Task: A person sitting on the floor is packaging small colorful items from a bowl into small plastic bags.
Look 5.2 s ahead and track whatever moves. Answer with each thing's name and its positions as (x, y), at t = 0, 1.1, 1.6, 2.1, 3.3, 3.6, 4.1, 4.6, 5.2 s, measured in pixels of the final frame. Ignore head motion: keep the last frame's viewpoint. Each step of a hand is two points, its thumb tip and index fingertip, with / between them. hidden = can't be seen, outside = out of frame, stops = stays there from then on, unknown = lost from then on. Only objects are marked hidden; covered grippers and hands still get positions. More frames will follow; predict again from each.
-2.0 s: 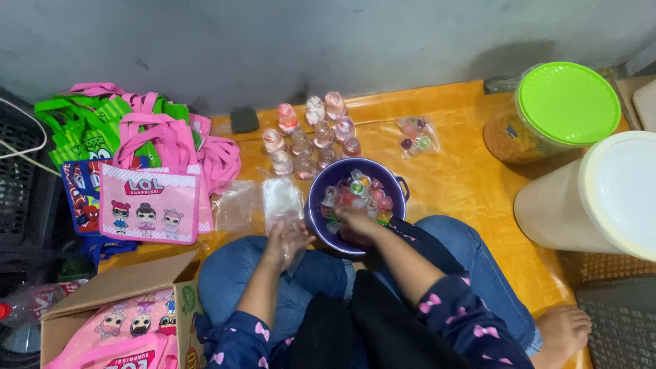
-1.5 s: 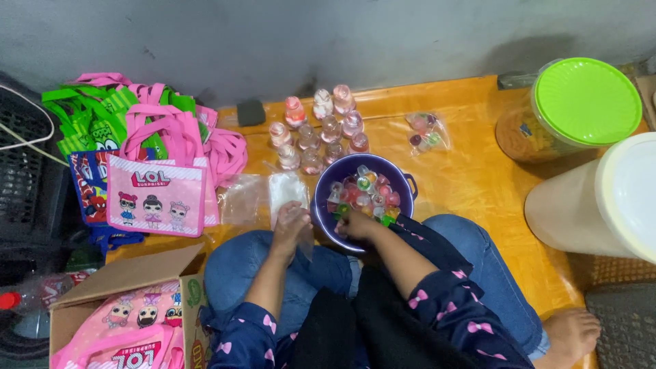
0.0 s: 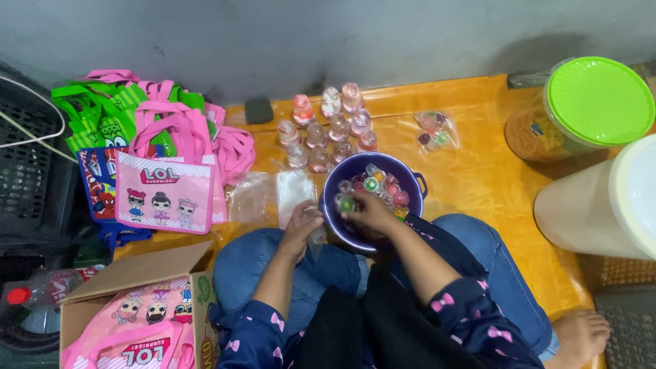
small clear plastic bag: (313, 228) (319, 241) (320, 244) (322, 246) (335, 224) (333, 227) (333, 227) (335, 230) (347, 229)
green jelly cup: (345, 205) (318, 243) (317, 245) (321, 248) hidden hidden hidden hidden hidden
left hand: (323, 220)/(314, 201) (324, 226)/(331, 210) (326, 226)/(330, 210) (327, 235)/(334, 215) (336, 225)/(330, 218) (333, 222)/(330, 217) (328, 220)/(327, 217) (336, 225)/(334, 223) (323, 212)/(326, 212)
right hand: (345, 218)/(347, 200) (339, 208)/(343, 189) (372, 236)/(372, 225) (327, 226)/(326, 206) (351, 224)/(351, 218) (347, 223)/(348, 219) (343, 224)/(344, 221) (341, 225)/(340, 222) (353, 218)/(365, 223)

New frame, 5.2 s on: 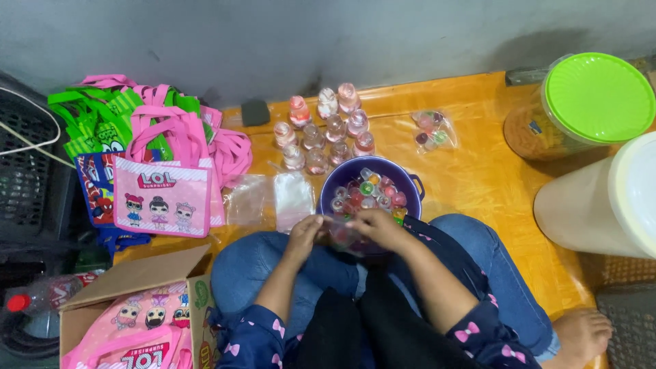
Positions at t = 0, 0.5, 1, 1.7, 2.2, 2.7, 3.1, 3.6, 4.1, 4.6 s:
small clear plastic bag: (345, 236) (414, 136) stops
small clear plastic bag: hidden (245, 195) (252, 171) (331, 213) (333, 219) (333, 218) (337, 217) (320, 224) (322, 228) (326, 228)
left hand: (322, 219)/(325, 219) (274, 196)/(275, 188) (258, 183)/(250, 185) (324, 221)/(295, 202) (321, 225)/(310, 219) (313, 221)/(308, 221) (318, 229)/(296, 204) (341, 232)/(319, 207) (342, 238)/(327, 213) (345, 240)/(331, 216)
right hand: (352, 225)/(363, 230) (433, 172)/(434, 169) (400, 183)/(397, 177) (344, 235)/(348, 223) (350, 225)/(354, 207) (351, 225)/(356, 200) (353, 226)/(353, 188) (387, 196)/(384, 179) (352, 237)/(351, 224) (347, 221)/(341, 205)

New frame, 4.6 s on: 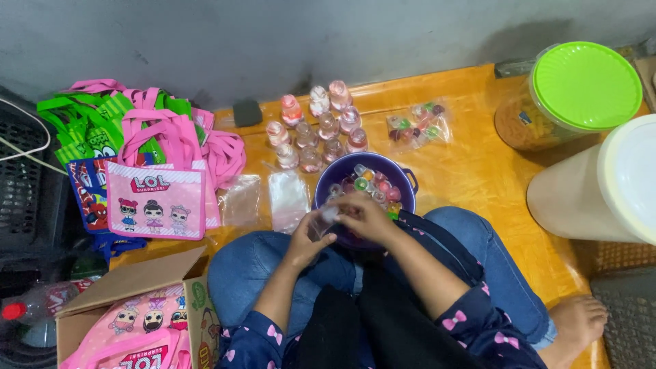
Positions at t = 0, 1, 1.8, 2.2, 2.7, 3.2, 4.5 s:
small clear plastic bag: (320, 225) (320, 233) (317, 242) (320, 247) (312, 251) (316, 252) (318, 234)
orange jelly cup: hidden (325, 218) (318, 243) (317, 247) (317, 251) (316, 255) hidden
left hand: (340, 237)/(325, 213) (334, 245)/(326, 217) (322, 231)/(322, 214) (331, 241)/(330, 224) (319, 225)/(318, 228) (315, 224)/(331, 221) (335, 244)/(325, 219)
right hand: (340, 217)/(334, 202) (343, 216)/(328, 202) (350, 234)/(351, 230) (339, 207)/(333, 210) (364, 206)/(354, 189) (356, 213)/(360, 204) (325, 231)/(324, 230)

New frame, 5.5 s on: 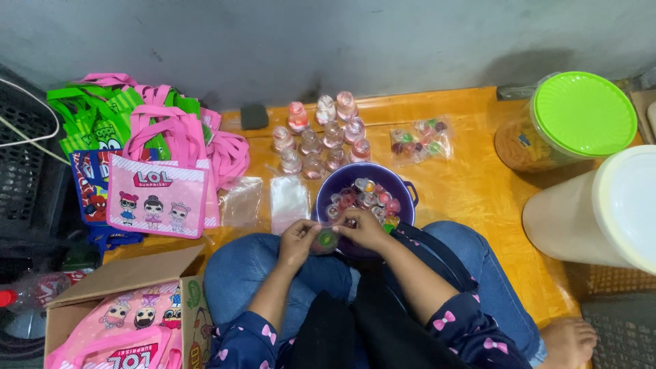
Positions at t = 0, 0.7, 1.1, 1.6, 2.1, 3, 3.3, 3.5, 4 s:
small clear plastic bag: (326, 239) (329, 241) (416, 150) (431, 133) stops
small clear plastic bag: hidden hidden (240, 200) (243, 204) (246, 202) (267, 199) (247, 202) stops
left hand: (322, 228)/(320, 225) (319, 225)/(323, 226) (265, 203)/(262, 199) (263, 227)/(258, 218) (260, 226)/(255, 217) (274, 213)/(263, 199) (263, 210)/(257, 209) (253, 229)/(252, 220) (254, 217)/(238, 211)
right hand: (335, 233)/(336, 228) (336, 233)/(350, 231) (424, 169)/(420, 172) (414, 181)/(412, 178) (409, 184)/(408, 179) stops

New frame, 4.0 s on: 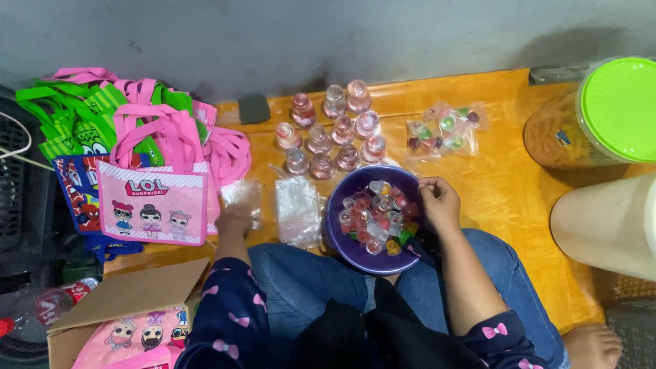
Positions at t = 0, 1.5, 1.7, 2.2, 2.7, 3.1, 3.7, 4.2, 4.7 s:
small clear plastic bag: (242, 202) (244, 206) (245, 204) (248, 206) (288, 212) (299, 198) (286, 202) (348, 235) (347, 232)
thin stack of clear plastic bags: (242, 205) (244, 209) (244, 206) (247, 207) (289, 212) (300, 201) (299, 207) stops
left hand: (256, 216)/(239, 210) (271, 218)/(257, 210) (251, 229)/(242, 216) (250, 220)/(241, 212) (277, 219)/(275, 204) (302, 218)/(275, 199) (268, 210)/(269, 206) (332, 249)/(333, 238) (333, 246)/(320, 233)
right hand: (422, 188)/(420, 183) (351, 222)/(351, 203) (363, 209)/(363, 193) (361, 212)/(359, 199) (361, 211)/(360, 199) (362, 213)/(360, 200) (365, 212)/(363, 200) (349, 236)/(351, 220) (364, 231)/(362, 212)

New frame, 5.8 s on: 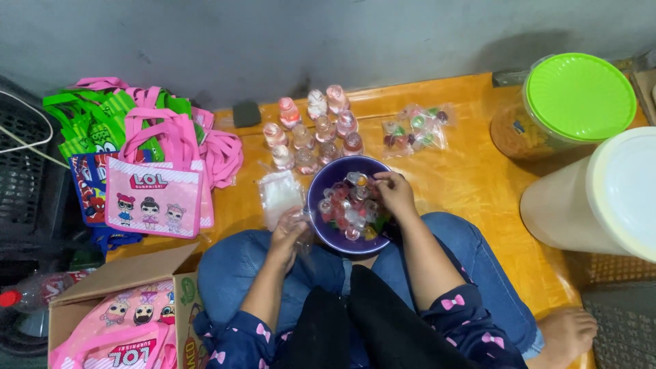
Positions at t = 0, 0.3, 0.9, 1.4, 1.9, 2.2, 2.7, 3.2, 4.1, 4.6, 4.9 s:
small clear plastic bag: (301, 230) (297, 236) (310, 229) (299, 231) (304, 232) (306, 240) (299, 235) (308, 236) (302, 237) (303, 240) (309, 241)
clear jelly cup: hidden hidden (321, 209) (302, 239) hidden hidden hidden hidden hidden hidden hidden
pink jelly cup: hidden hidden hidden hidden (319, 210) (307, 250) (308, 248) (309, 252) (310, 253) (310, 256) hidden
green jelly cup: hidden hidden hidden hidden hidden (331, 223) (324, 214) (315, 204) (306, 240) (306, 241) (313, 244)
left hand: (306, 223)/(297, 206) (304, 218)/(297, 209) (329, 244)/(313, 210) (307, 224)/(300, 205) (318, 238)/(308, 209) (313, 233)/(308, 211) (296, 218)/(296, 211) (319, 237)/(313, 213) (291, 216)/(290, 215) (291, 217)/(288, 219) (316, 234)/(309, 214)
right hand: (374, 185)/(373, 177) (349, 221)/(342, 213) (332, 207)/(323, 195) (328, 236)/(332, 231) (323, 205)/(316, 192) (351, 205)/(350, 201) (330, 234)/(334, 212) (317, 211)/(317, 190) (371, 222)/(373, 214) (371, 219)/(376, 211) (357, 216)/(359, 207)

